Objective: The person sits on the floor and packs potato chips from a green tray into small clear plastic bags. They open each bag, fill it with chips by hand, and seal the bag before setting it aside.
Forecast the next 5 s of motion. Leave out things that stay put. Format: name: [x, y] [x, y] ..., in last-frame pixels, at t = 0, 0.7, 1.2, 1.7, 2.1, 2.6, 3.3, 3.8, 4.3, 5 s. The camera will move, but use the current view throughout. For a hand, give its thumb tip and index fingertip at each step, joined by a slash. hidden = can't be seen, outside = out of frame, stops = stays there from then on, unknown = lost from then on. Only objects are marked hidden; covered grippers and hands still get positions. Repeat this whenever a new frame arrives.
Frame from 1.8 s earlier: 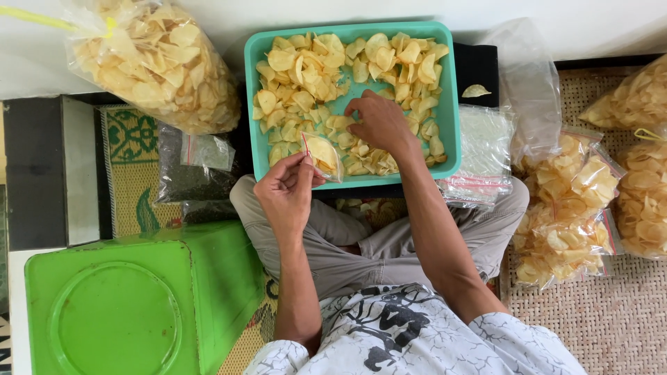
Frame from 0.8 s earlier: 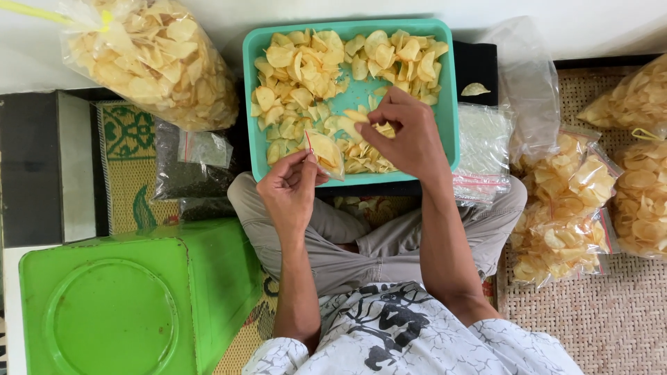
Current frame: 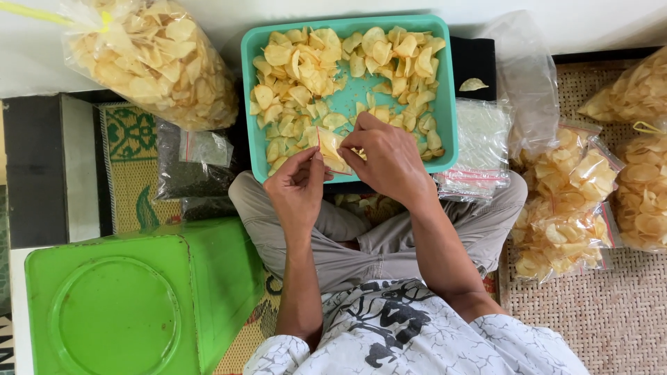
small clear zip bag of chips: [333, 151] [311, 149] [303, 152] [297, 154] [295, 154] [297, 153] [343, 154] stops
left hand: [317, 155]/[320, 150] [291, 155]/[293, 149] [284, 157]/[284, 153] [276, 161]/[278, 155] [277, 162]/[279, 156] [278, 160]/[280, 154] [326, 158]/[327, 152] [324, 162]/[323, 154] [325, 162]/[326, 155] [328, 151]/[327, 144]
right hand: [344, 149]/[346, 154] [362, 127]/[362, 124] [342, 125]/[334, 110] [340, 137]/[348, 132] [329, 157]/[339, 148] [327, 148]/[332, 142] [356, 153]/[363, 162] [359, 155]/[370, 175] [347, 156]/[363, 172] [341, 152]/[345, 147]

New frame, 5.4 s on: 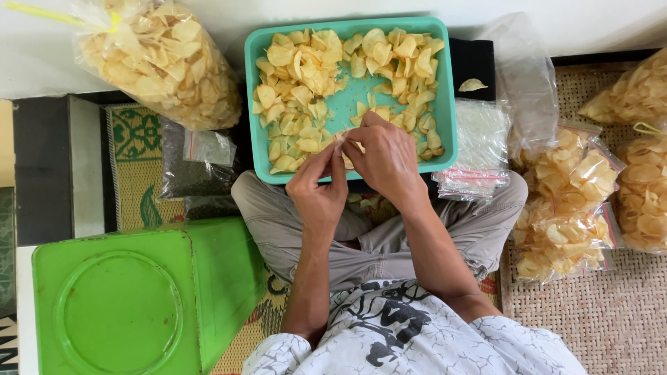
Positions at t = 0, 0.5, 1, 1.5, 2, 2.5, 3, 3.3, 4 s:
small clear zip bag of chips: [345, 151] [342, 151] [341, 151] [342, 150] [347, 153] [354, 170] [360, 179] [362, 177] [367, 177]
left hand: [338, 150]/[337, 141] [325, 147]/[324, 143] [321, 146]/[323, 143] [322, 145]/[325, 142] [333, 148]/[311, 118] [341, 140]/[350, 142] [343, 143]/[355, 144] [343, 142]/[355, 140] [352, 150]/[355, 148]
right hand: [345, 143]/[349, 151] [355, 138]/[354, 144] [350, 157]/[358, 165] [355, 151]/[349, 145] [363, 154]/[354, 153] [367, 158]/[362, 156] [368, 164]/[363, 158] [370, 158]/[363, 153] [380, 152]/[380, 150]

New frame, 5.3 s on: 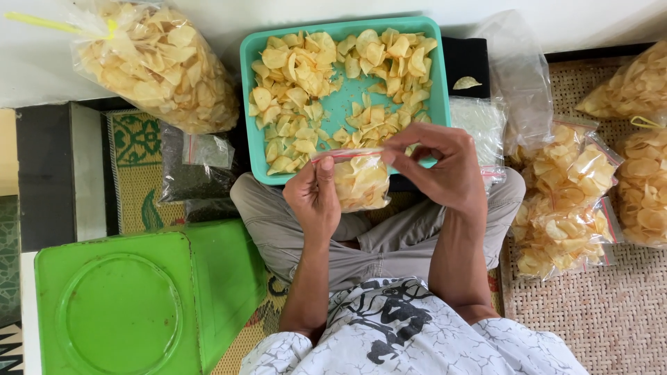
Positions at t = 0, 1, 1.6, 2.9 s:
small clear zip bag of chips: [360, 181] [372, 190] [375, 186] [372, 182]
left hand: [323, 166]/[337, 166] [346, 165]/[360, 172] [361, 157]/[367, 169] [329, 142]/[344, 165]
right hand: [384, 151]/[383, 149] [372, 159]/[375, 163] [379, 159]/[381, 165] [386, 136]/[404, 144]

